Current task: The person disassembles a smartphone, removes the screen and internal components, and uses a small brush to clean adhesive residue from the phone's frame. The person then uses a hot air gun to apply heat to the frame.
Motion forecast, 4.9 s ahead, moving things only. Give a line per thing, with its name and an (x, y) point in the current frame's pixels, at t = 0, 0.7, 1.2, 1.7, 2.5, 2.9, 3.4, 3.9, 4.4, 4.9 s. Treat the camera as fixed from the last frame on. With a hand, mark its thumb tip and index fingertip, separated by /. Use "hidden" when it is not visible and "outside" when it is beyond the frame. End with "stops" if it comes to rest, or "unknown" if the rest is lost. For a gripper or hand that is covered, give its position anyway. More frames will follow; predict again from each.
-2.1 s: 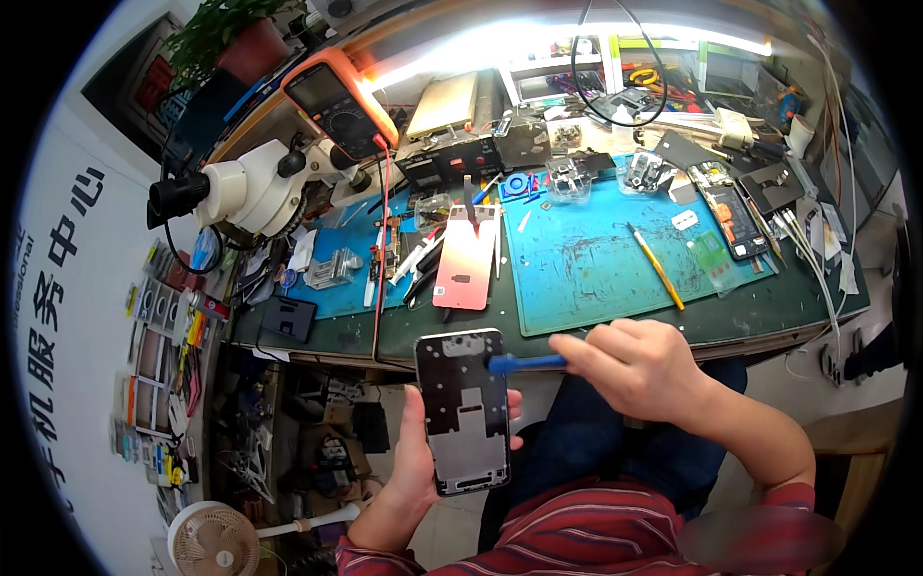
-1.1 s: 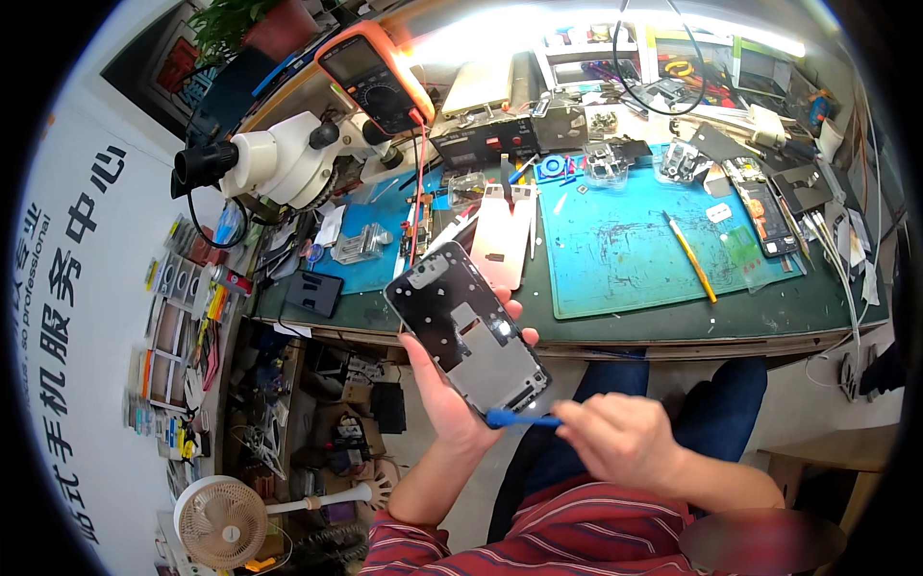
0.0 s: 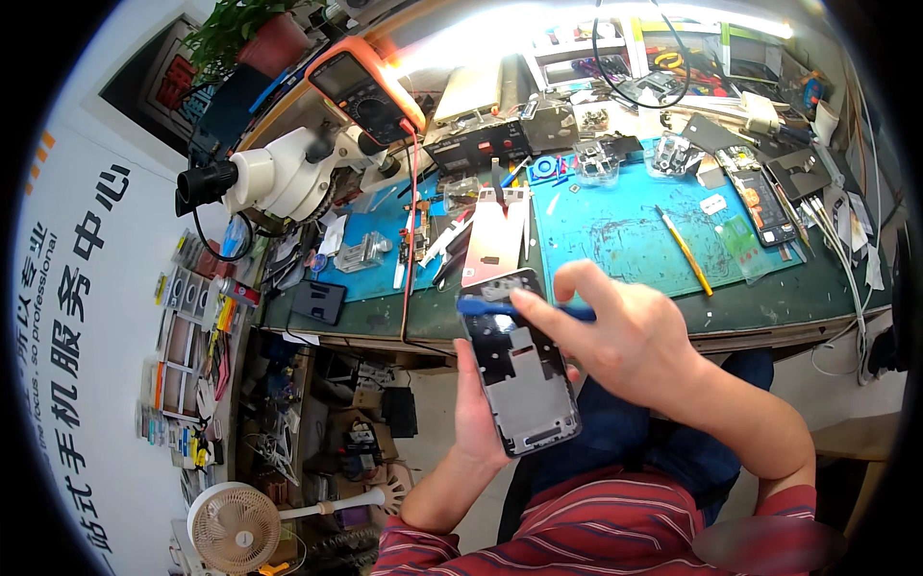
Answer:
black and silver phone frame: (519, 363) (481, 342) (525, 368) (536, 382) (517, 363) (596, 246) (609, 254) stops
blue toothbrush: (531, 310) (559, 465) (629, 300) (687, 203) (708, 226) (717, 238) stops
white glue dispenser gun with black syringe: (759, 112) (759, 112) (759, 112) (759, 112) (759, 112) (759, 112) (746, 86) (783, 117) (816, 141) (815, 155)
small clear box of phone parts: (671, 157) (671, 157) (671, 157) (671, 157) (671, 157) (671, 157) (671, 157) (646, 186) (617, 219) (584, 253)
left hand: (439, 337)/(535, 312) (411, 331)/(488, 284) (519, 361)/(550, 335) (536, 397)/(557, 360) (481, 360)/(505, 333) (565, 268)/(580, 254) (571, 301)/(595, 308) (644, 269)/(654, 261) (623, 258)/(636, 269) (594, 283)/(557, 238)
right hand: (568, 343)/(527, 311) (596, 446)/(561, 434) (657, 325)/(624, 297) (712, 236)/(693, 205) (659, 292)/(633, 271) (782, 157)/(779, 145) (770, 105)/(771, 99) (798, 140)/(799, 126) (823, 173)/(819, 135) (817, 182)/(815, 150)

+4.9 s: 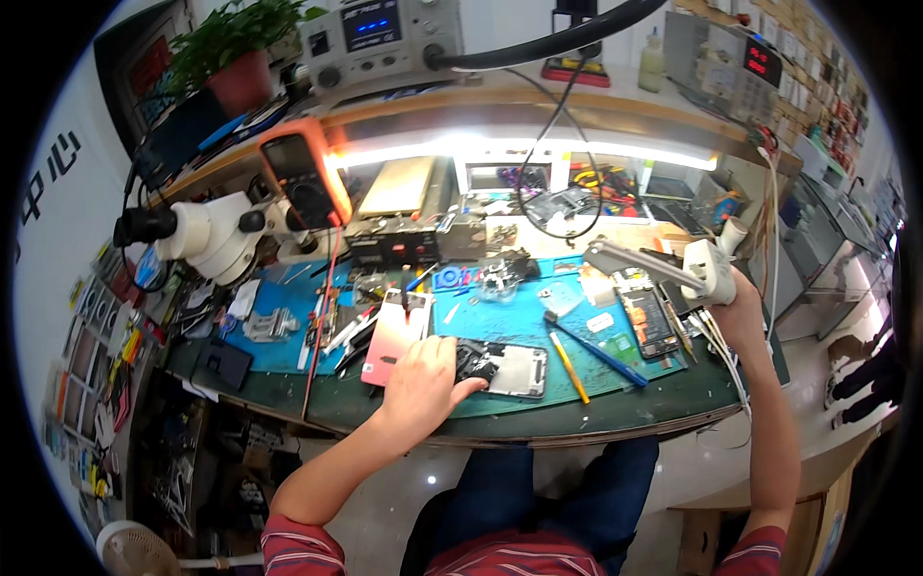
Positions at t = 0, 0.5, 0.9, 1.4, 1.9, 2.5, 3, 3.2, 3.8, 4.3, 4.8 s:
white glue dispenser gun with black syringe: (708, 274) (725, 292) (735, 320) (739, 322) (788, 376) (795, 459) (776, 462) (786, 463) (788, 432) (762, 427) (733, 491)
small clear box of phone parts: (473, 361) (514, 311) (559, 289) (566, 272) stops
small syringe cap: hidden hidden hidden hidden (685, 428) (672, 493) (650, 475) hidden hidden hidden hidden
left hand: (480, 386)/(450, 344) (506, 303)/(501, 293) (560, 304)/(540, 267) (569, 298)/(559, 239) (674, 442)/(677, 417) (662, 492)/(654, 506) (638, 465)/(632, 501) (619, 449)/(619, 480) (463, 285)/(457, 279) (568, 306)/(576, 293) (610, 217)/(609, 218)
right hand: (707, 295)/(709, 268) (718, 318)/(724, 287) (727, 334)/(734, 317) (733, 340)/(740, 316) (760, 392)/(743, 418) (748, 487)/(733, 498) (725, 483)/(710, 490) (740, 484)/(725, 490) (746, 453)/(730, 468) (719, 470)/(702, 453) (714, 485)/(699, 480)

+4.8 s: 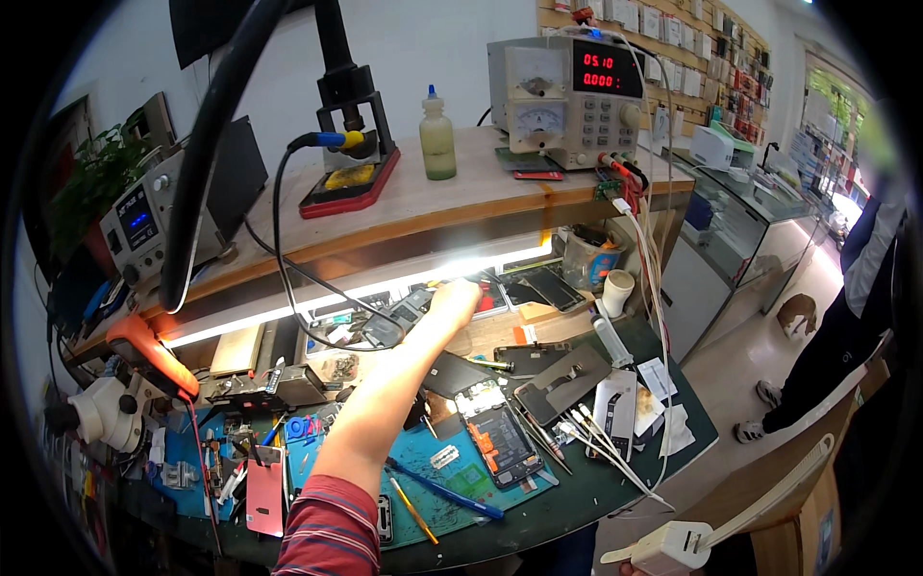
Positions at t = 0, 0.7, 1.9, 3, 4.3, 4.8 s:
white glue dispenser gun with black syringe: (672, 552) (730, 519) (665, 553) outside outside outside
thin metal hand tool: hidden hidden (542, 441) (542, 441) (549, 442) (584, 471)
red dispensing needle tip: hidden hidden (530, 556) outside (428, 569) (383, 574)
left hand: (470, 303)/(471, 304) (525, 449)/(535, 445) (518, 563)/(532, 540) outside outside outside
right hand: (654, 543)/(636, 542) (715, 524)/(686, 541) (634, 550)/(607, 568) outside (557, 468)/(565, 454) (605, 491)/(602, 483)

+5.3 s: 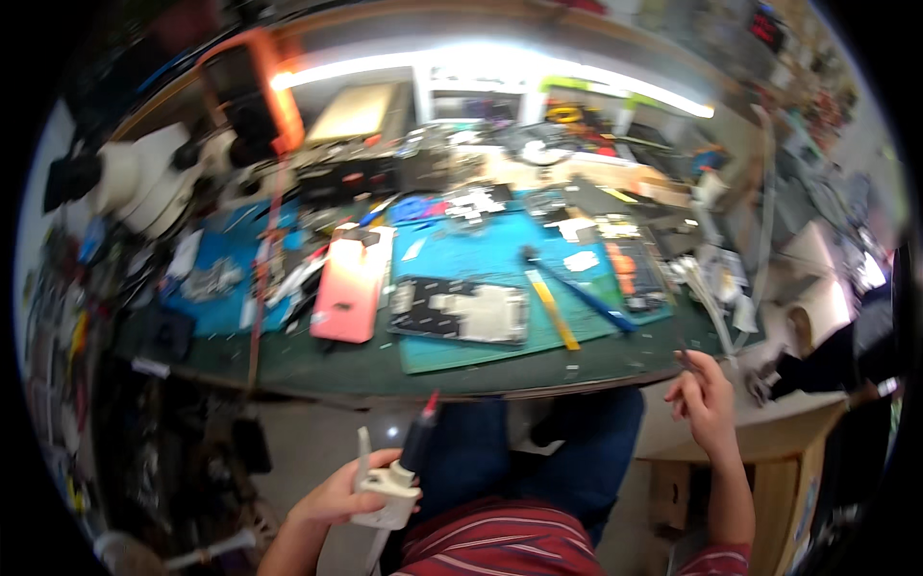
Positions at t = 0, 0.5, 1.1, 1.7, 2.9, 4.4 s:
white glue dispenser gun with black syringe: (387, 497) (371, 507) (370, 511) hidden (373, 511) (272, 517)
thin metal hand tool: (687, 361) (423, 383) (418, 393) (418, 394) (415, 394) hidden
red dispensing needle tip: (431, 403) (410, 404) (408, 408) hidden (408, 408) (277, 443)
left hand: (374, 501)/(404, 460) (361, 494)/(384, 466) (360, 497)/(389, 472) unknown
right hand: (680, 378)/(668, 372) (469, 406)/(441, 384) (464, 411)/(431, 390) (465, 413)/(430, 390) (464, 420)/(429, 388) (239, 280)/(244, 281)

